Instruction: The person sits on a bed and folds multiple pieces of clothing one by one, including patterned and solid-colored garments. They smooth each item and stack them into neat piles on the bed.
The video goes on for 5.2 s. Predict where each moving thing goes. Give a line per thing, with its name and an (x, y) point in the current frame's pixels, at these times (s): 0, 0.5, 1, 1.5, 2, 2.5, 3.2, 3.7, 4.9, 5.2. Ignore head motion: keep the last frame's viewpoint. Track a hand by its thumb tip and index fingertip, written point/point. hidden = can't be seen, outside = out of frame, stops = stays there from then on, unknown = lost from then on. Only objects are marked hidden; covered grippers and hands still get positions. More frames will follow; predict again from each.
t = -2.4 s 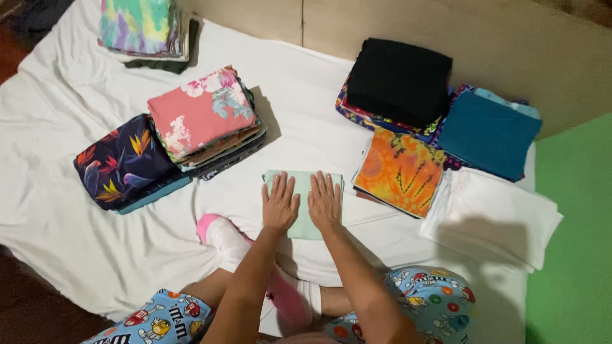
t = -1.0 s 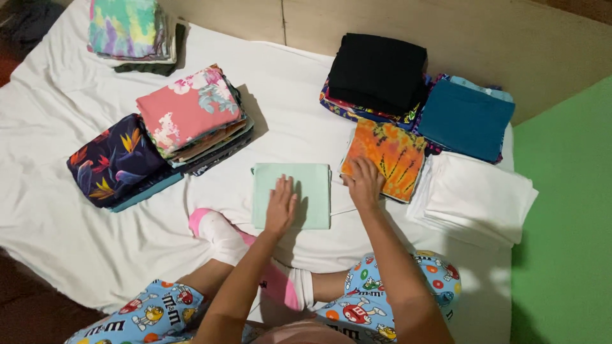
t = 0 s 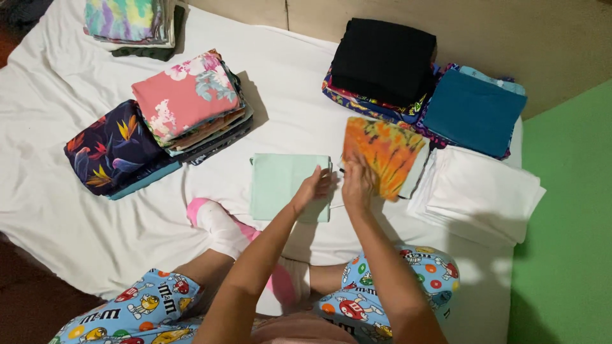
orange tie-dye folded cloth: (384, 157) (340, 178) (307, 180) (286, 177) (295, 181) (293, 184) (293, 184) (293, 184) (293, 185) (290, 169)
left hand: (318, 164)/(330, 168) (322, 168)/(321, 164) (285, 172)/(289, 170) (271, 171)/(269, 164) (267, 181)/(265, 188) (288, 188)/(286, 168) (289, 176)/(287, 155) (283, 171)/(284, 151) (264, 169)/(248, 153) (263, 156)/(249, 137)
right hand: (345, 166)/(347, 167) (352, 174)/(364, 182) (323, 181)/(330, 179) (317, 179)/(319, 173) (317, 189)/(326, 184) (299, 183)/(296, 167) (304, 174)/(307, 157) (300, 169)/(303, 152) (317, 167)/(332, 151) (316, 149)/(326, 128)

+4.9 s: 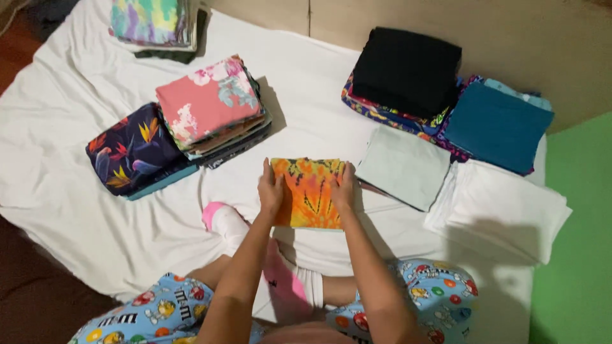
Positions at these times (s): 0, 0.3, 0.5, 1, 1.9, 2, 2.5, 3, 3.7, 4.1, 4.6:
orange tie-dye folded cloth: (307, 193) (306, 177) stops
left hand: (279, 176)/(265, 159) (279, 164)/(267, 145) (303, 169)/(301, 149) (288, 168)/(283, 151) (299, 186)/(297, 164) (311, 202)/(311, 180) (300, 212)/(310, 193) (311, 189)/(310, 167) (304, 168)/(298, 148) (300, 185)/(298, 164) (350, 183)/(351, 179)
right hand: (332, 177)/(348, 161) (333, 158)/(344, 139) (305, 165)/(303, 146) (326, 165)/(332, 148) (318, 189)/(323, 169) (306, 211)/(305, 190) (318, 207)/(309, 197) (310, 184)/(306, 167) (323, 166)/(331, 146) (322, 189)/(329, 168) (388, 170)/(389, 162)

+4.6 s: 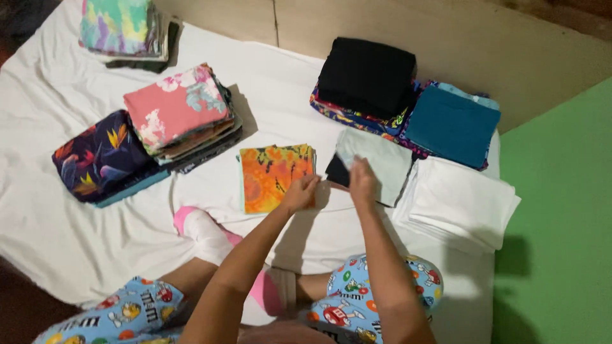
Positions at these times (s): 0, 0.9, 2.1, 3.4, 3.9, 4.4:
pale greenish-white folded cloth: (375, 165) (362, 167) (279, 177) stops
left hand: (319, 179)/(321, 176) (339, 163)/(335, 153) (244, 183)/(244, 181) (258, 168)/(248, 151) (275, 164)/(272, 146) (279, 163)/(278, 144)
right hand: (353, 165)/(354, 158) (380, 177)/(393, 176) (313, 183)/(316, 180) (297, 161)/(303, 143) (283, 160)/(283, 143) (286, 165)/(286, 147)

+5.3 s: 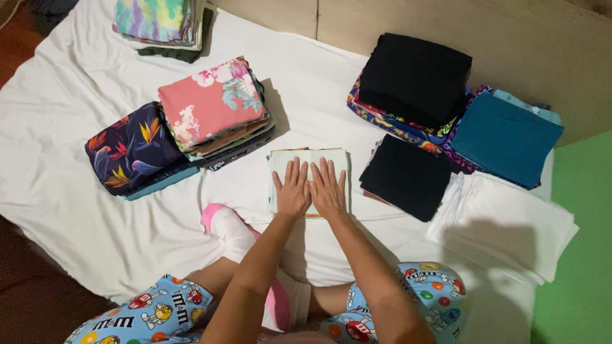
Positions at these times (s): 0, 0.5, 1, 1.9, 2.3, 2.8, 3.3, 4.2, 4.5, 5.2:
black folded cloth: (406, 178) (406, 178) (406, 178) (406, 178) (412, 174) (393, 185) (388, 167) (312, 175) stops
left hand: (307, 182)/(307, 162) (304, 209)/(308, 188) (293, 205)/(301, 197) (329, 185)/(330, 172) (355, 163)/(367, 178) (374, 172)/(369, 166) (387, 165)/(385, 150) (279, 172)/(277, 166) (279, 177)/(275, 170) (312, 169)/(309, 151)
right hand: (311, 182)/(311, 163) (318, 198)/(316, 181) (331, 204)/(322, 194) (359, 187)/(362, 159) (382, 170)/(387, 157) (388, 172)/(392, 162) (421, 171)/(410, 167) (340, 172)/(347, 179) (338, 177)/(347, 183) (320, 164)/(317, 146)

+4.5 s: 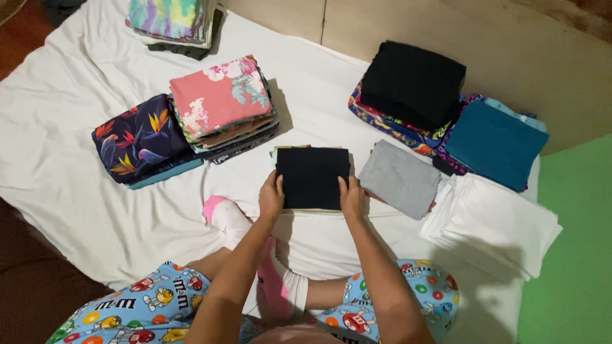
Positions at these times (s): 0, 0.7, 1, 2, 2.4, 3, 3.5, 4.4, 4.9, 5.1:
black folded cloth: (313, 179) (313, 175) (313, 175) (313, 175) (313, 175) (313, 175) (313, 175) (313, 175) (316, 178) (324, 158)
left hand: (281, 176)/(277, 170) (313, 169)/(311, 152) (305, 164)/(300, 148) (311, 177)/(310, 158) (302, 188)/(297, 169) (303, 191)/(298, 172) (311, 177)/(306, 157) (313, 178)/(313, 159) (297, 152)/(282, 158) (306, 132)/(294, 132)
right hand: (338, 178)/(346, 184) (321, 165)/(319, 148) (338, 158)/(340, 144) (315, 174)/(317, 154) (325, 187)/(332, 168) (328, 193)/(334, 174) (322, 177)/(325, 158) (314, 178)/(315, 157) (333, 163)/(348, 171) (342, 136)/(361, 145)

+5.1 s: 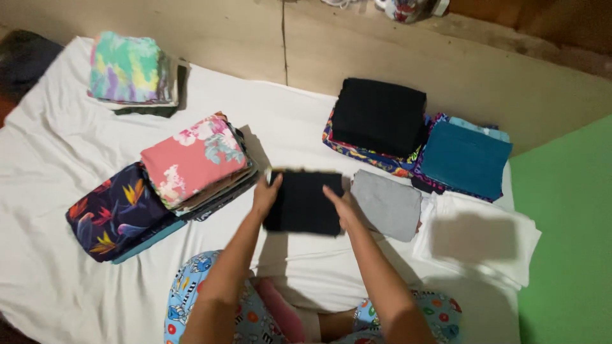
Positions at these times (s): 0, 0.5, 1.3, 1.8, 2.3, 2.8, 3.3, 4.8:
black folded cloth: (304, 202) (308, 178) (307, 230) stops
gray folded cloth: (386, 204) (386, 204) (360, 219) (313, 253) (313, 252) (313, 252) (313, 252) (314, 239)
left hand: (283, 174)/(272, 174) (302, 177)/(298, 161) (304, 221)/(316, 227) (304, 236)/(300, 219) (309, 247)/(304, 227) (313, 251)/(310, 228) (312, 250)/(311, 228) (297, 224)/(288, 225)
right hand: (318, 179)/(339, 181) (330, 187)/(340, 169) (350, 228)/(346, 215) (309, 249)/(306, 229) (318, 240)/(322, 222) (340, 223)/(343, 224) (341, 227)/(342, 228) (330, 236)/(337, 228)

